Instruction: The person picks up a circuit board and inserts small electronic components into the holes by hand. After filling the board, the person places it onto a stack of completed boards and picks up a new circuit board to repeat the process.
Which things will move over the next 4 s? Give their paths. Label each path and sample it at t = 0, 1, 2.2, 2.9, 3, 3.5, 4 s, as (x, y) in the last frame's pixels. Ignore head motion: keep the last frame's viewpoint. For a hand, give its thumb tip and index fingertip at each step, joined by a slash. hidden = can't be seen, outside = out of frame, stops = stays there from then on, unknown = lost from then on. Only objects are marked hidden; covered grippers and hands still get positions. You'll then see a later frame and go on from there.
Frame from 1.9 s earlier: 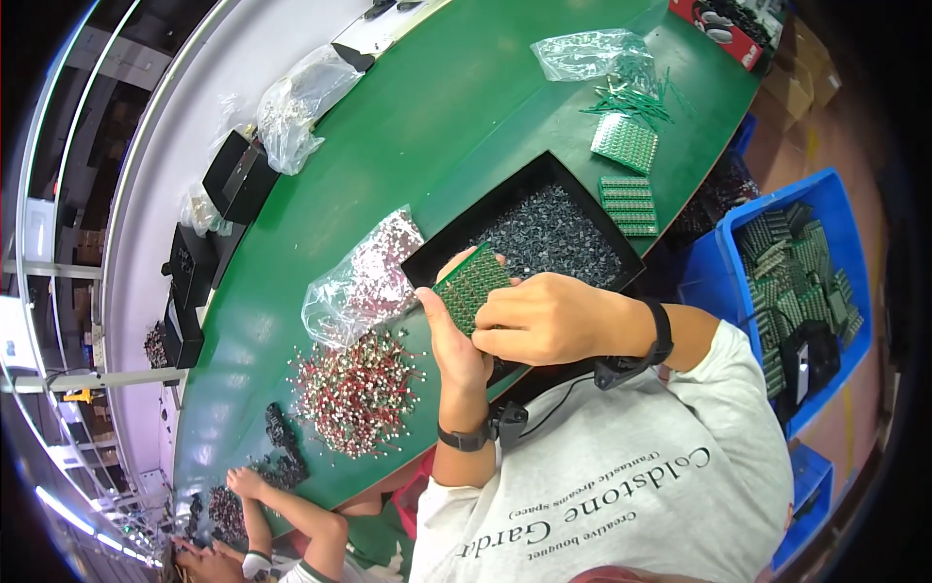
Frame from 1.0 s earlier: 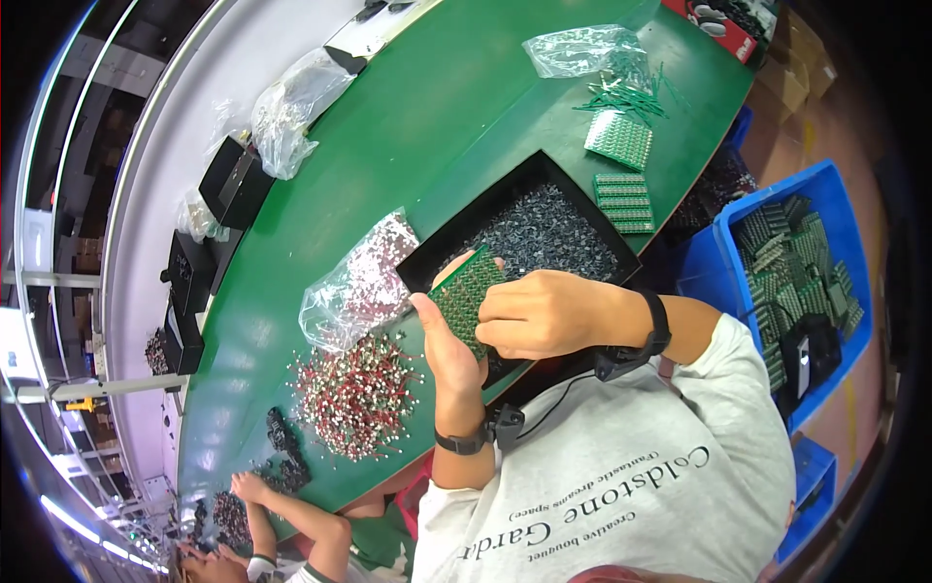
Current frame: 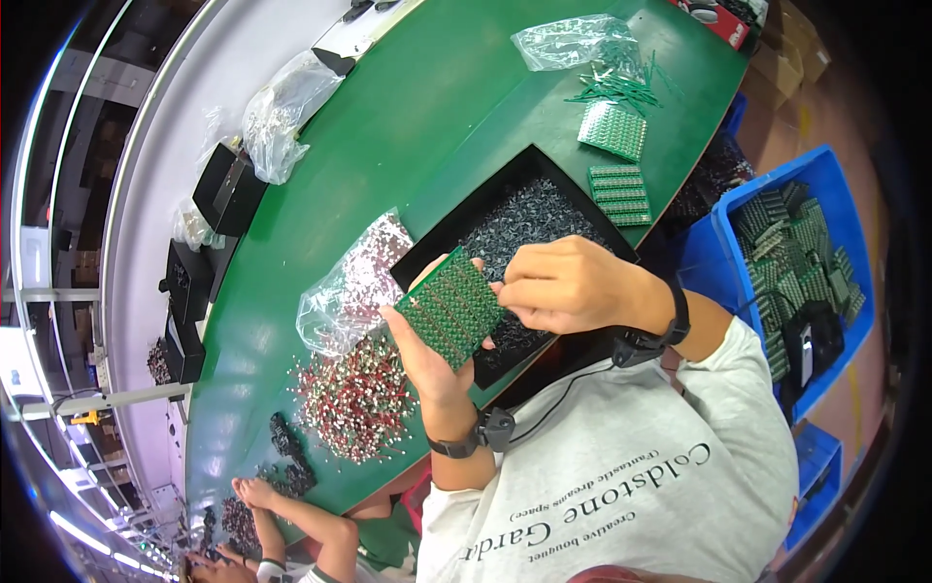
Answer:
right hand: (520, 302)/(514, 300) (504, 327)/(494, 319) (516, 307)/(506, 307) (499, 336)/(488, 332) (491, 351)/(480, 346) (512, 295)/(504, 295) (507, 315)/(500, 318)

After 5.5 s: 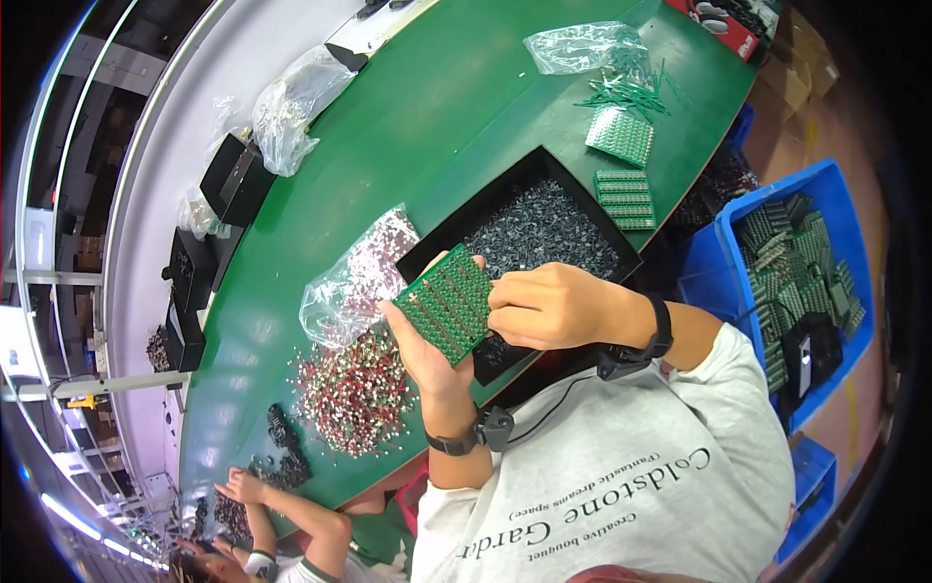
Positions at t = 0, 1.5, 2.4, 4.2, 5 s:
green circuit board: (446, 303) (456, 315) (508, 339) (610, 132) (613, 129)
left hand: (376, 304)/(441, 254) (414, 372)/(430, 267) (449, 351)/(448, 323) (497, 332)/(496, 317) (497, 332)/(496, 318)
right hand: (505, 330)/(498, 319) (526, 315)/(509, 278) (543, 345)/(514, 313) (608, 157)/(604, 109) (613, 153)/(610, 105)

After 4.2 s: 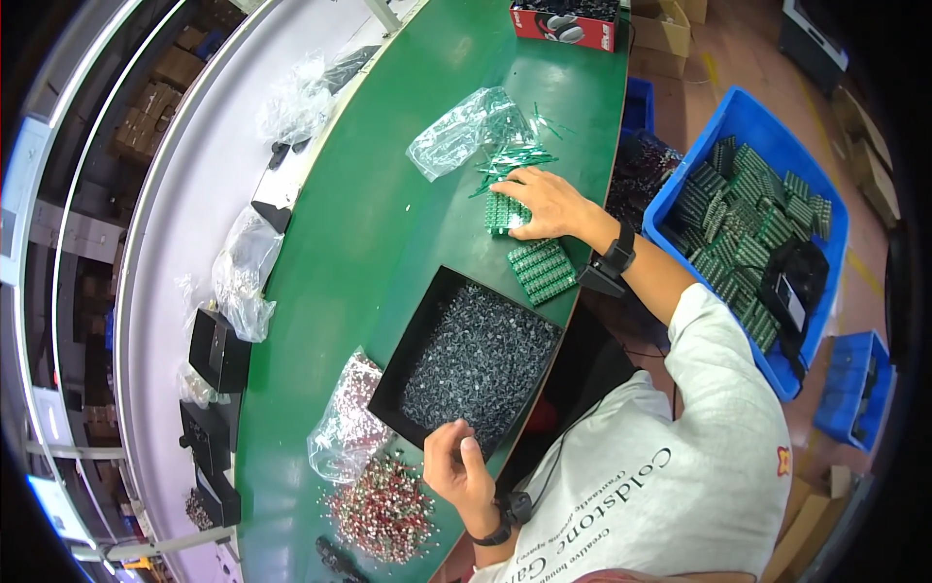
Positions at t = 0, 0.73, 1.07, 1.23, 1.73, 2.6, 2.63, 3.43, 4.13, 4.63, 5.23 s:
green circuit board: (508, 208) (508, 205) (510, 205) (512, 192) (474, 410) (504, 240) (508, 215) (516, 200) stops
green circuit board: (542, 270) (542, 270) (542, 270) (542, 270) (542, 270) (542, 270) (542, 270) (542, 270) (542, 270) (550, 270) (489, 384)
left hand: (464, 436)/(460, 423) (465, 436)/(461, 424) (465, 436)/(461, 424) (465, 436)/(458, 424) (474, 443)/(428, 413) (457, 428)/(429, 403) (461, 428)/(437, 404) (479, 426)/(465, 406) (478, 428)/(466, 408) (477, 425)/(463, 404) (436, 422)/(436, 377)
right hand: (517, 231)/(496, 187) (519, 226)/(498, 183) (520, 228)/(498, 183) (516, 227)/(501, 173) (493, 443)/(450, 385) (545, 315)/(499, 237) (540, 273)/(504, 199) (537, 224)/(514, 172) (563, 298)/(522, 243) (568, 296)/(530, 239) (504, 410)/(479, 350)

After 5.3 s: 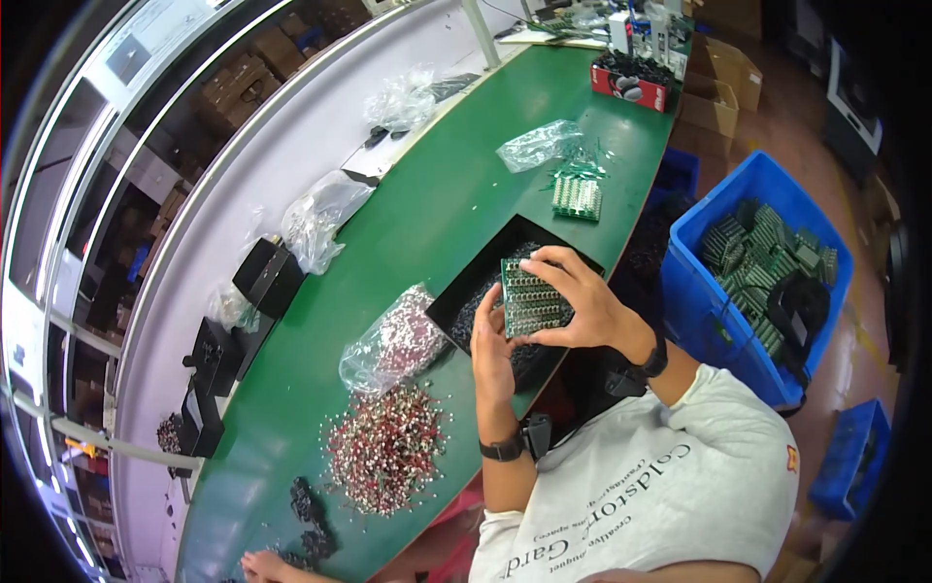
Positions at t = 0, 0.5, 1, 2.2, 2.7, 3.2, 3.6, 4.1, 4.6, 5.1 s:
green circuit board: (534, 297) (493, 308) (484, 288) (511, 306) (508, 316) (521, 304) (519, 303) (527, 304) (519, 303) (517, 302)
left hand: (483, 318)/(495, 285) (497, 316)/(489, 282) (524, 318)/(498, 291) (502, 325)/(473, 299) (496, 325)/(474, 304) (503, 321)/(486, 297) (503, 333)/(487, 305) (510, 330)/(494, 305) (503, 328)/(478, 301) (501, 328)/(472, 299)
right hand: (538, 337)/(529, 263) (516, 322)/(503, 284) (510, 295)/(506, 283) (507, 309)/(500, 302) (505, 307)/(502, 299) (510, 313)/(506, 303) (512, 314)/(507, 303) (518, 318)/(521, 305) (509, 307)/(510, 295) (508, 309)/(514, 300)

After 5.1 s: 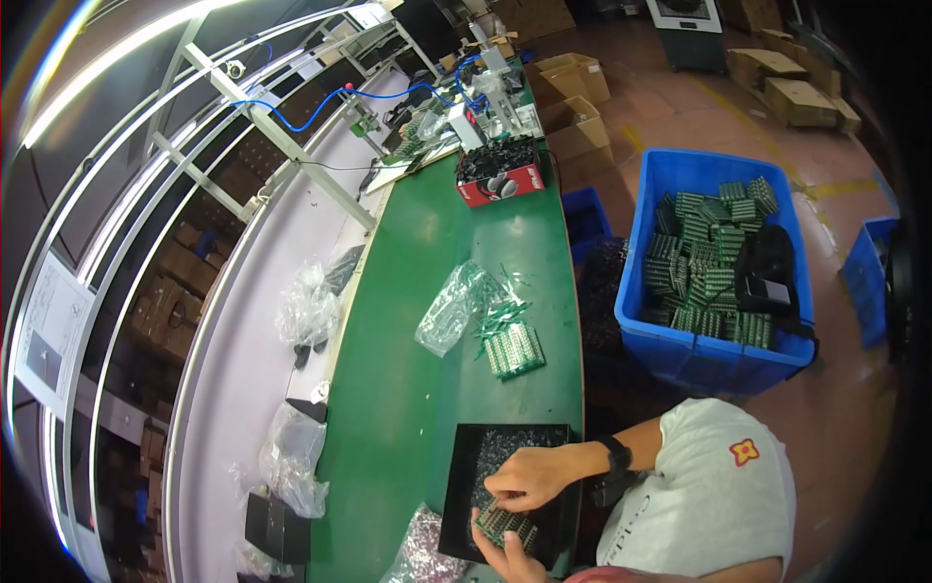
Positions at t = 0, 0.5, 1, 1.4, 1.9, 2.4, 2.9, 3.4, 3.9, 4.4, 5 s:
green circuit board: (505, 526) (505, 527) (505, 527) (502, 529) (500, 538) (498, 533) (505, 534) (514, 515) (509, 507) (483, 509) (487, 499)
left hand: (505, 528)/(466, 512) (504, 528)/(467, 512) (509, 528)/(471, 513) (506, 537)/(471, 515) (508, 548)/(470, 524) (494, 548)/(472, 517) (504, 548)/(477, 519) (533, 521)/(499, 498) (524, 513)/(490, 491) (489, 519)/(463, 494) (525, 510)/(457, 488)
right hand: (503, 508)/(503, 496) (500, 508)/(497, 498) (503, 509)/(493, 501) (501, 507)/(494, 501) (506, 513)/(501, 508) (505, 505)/(496, 500) (509, 509)/(495, 501) (515, 493)/(507, 494) (524, 481)/(521, 480) (527, 501)/(495, 494) (533, 485)/(527, 481)

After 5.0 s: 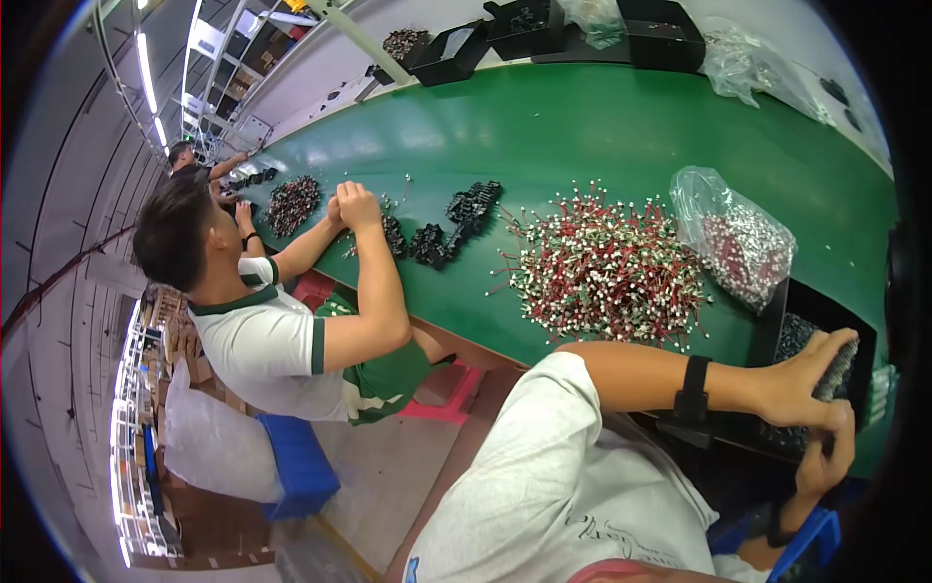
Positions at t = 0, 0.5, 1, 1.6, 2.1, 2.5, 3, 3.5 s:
green circuit board: (836, 369) (834, 378) (832, 357) (826, 379) (822, 383) (821, 389) (823, 400) (826, 388)
left hand: (827, 425)/(838, 320) (820, 436)/(837, 337) (828, 397)/(832, 321) (819, 432)/(830, 327) (826, 433)/(831, 316) (820, 453)/(829, 321) (815, 480)/(838, 332) (826, 455)/(835, 322)
right hand: (820, 421)/(826, 415) (823, 434)/(832, 414) (803, 418)/(814, 404) (805, 426)/(815, 416) (804, 435)/(816, 429) (794, 436)/(804, 432) (800, 448)/(813, 430) (796, 445)/(812, 417)

